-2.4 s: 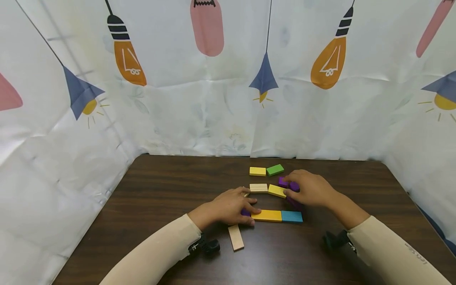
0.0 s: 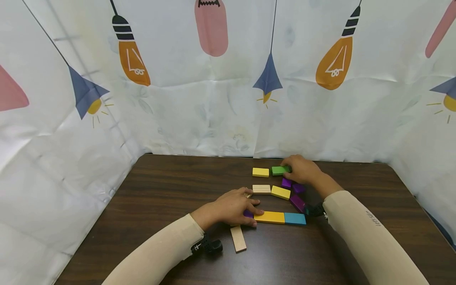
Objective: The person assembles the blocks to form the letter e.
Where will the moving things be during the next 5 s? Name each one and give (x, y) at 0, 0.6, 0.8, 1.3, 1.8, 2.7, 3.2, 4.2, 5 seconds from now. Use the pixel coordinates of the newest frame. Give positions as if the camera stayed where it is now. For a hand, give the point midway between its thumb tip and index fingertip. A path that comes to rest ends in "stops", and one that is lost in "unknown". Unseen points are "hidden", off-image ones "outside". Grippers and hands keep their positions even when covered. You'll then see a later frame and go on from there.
green rectangular block: hidden hidden (285, 181) (286, 191) (288, 198) (281, 217) (277, 228) (267, 245) (260, 255)

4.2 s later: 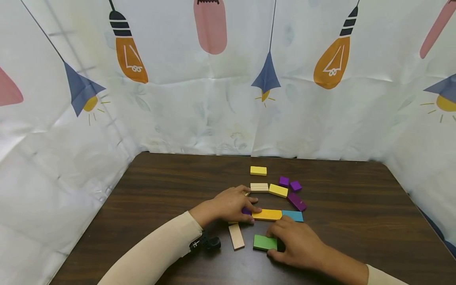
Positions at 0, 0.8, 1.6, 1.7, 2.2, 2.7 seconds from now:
green rectangular block: (265, 243) (258, 252) (255, 255) stops
right hand: (258, 250) (251, 260) (247, 264) (247, 264) (255, 240) (260, 210)

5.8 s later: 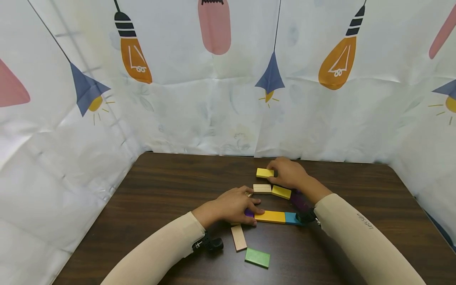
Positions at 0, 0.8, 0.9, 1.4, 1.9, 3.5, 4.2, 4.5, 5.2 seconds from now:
yellow rectangular block: hidden (279, 185) (280, 187) (281, 199) (285, 208) (287, 239) (285, 250) (285, 252) (284, 258)

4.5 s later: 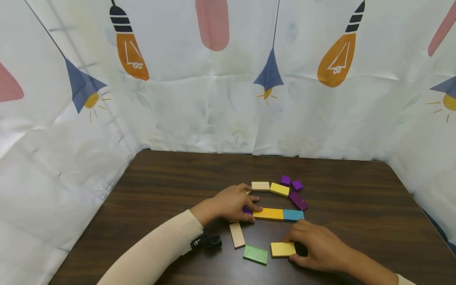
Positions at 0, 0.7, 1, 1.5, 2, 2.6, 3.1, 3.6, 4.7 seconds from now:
right hand: (276, 255) (275, 261) (275, 262) (274, 263) (278, 247) (287, 210) (289, 194) (288, 186) (290, 186)

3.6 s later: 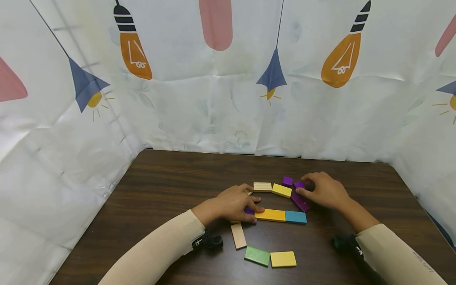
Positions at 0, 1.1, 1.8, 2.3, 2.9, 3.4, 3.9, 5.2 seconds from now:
small purple square block: (299, 186) (301, 185) (304, 188) (307, 199) (307, 211) (307, 221) (305, 228) (303, 246)
right hand: (291, 187) (292, 187) (296, 192) (300, 202) (299, 215) (299, 224) (297, 232) (293, 250)

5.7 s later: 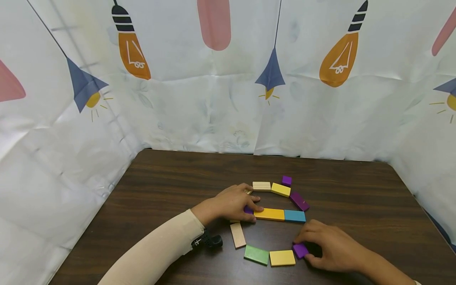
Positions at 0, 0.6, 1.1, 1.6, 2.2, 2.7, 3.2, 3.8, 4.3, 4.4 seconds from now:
right hand: (290, 255) (288, 258) (288, 258) (289, 233) (286, 206) (286, 192) (281, 183) (278, 181) stops

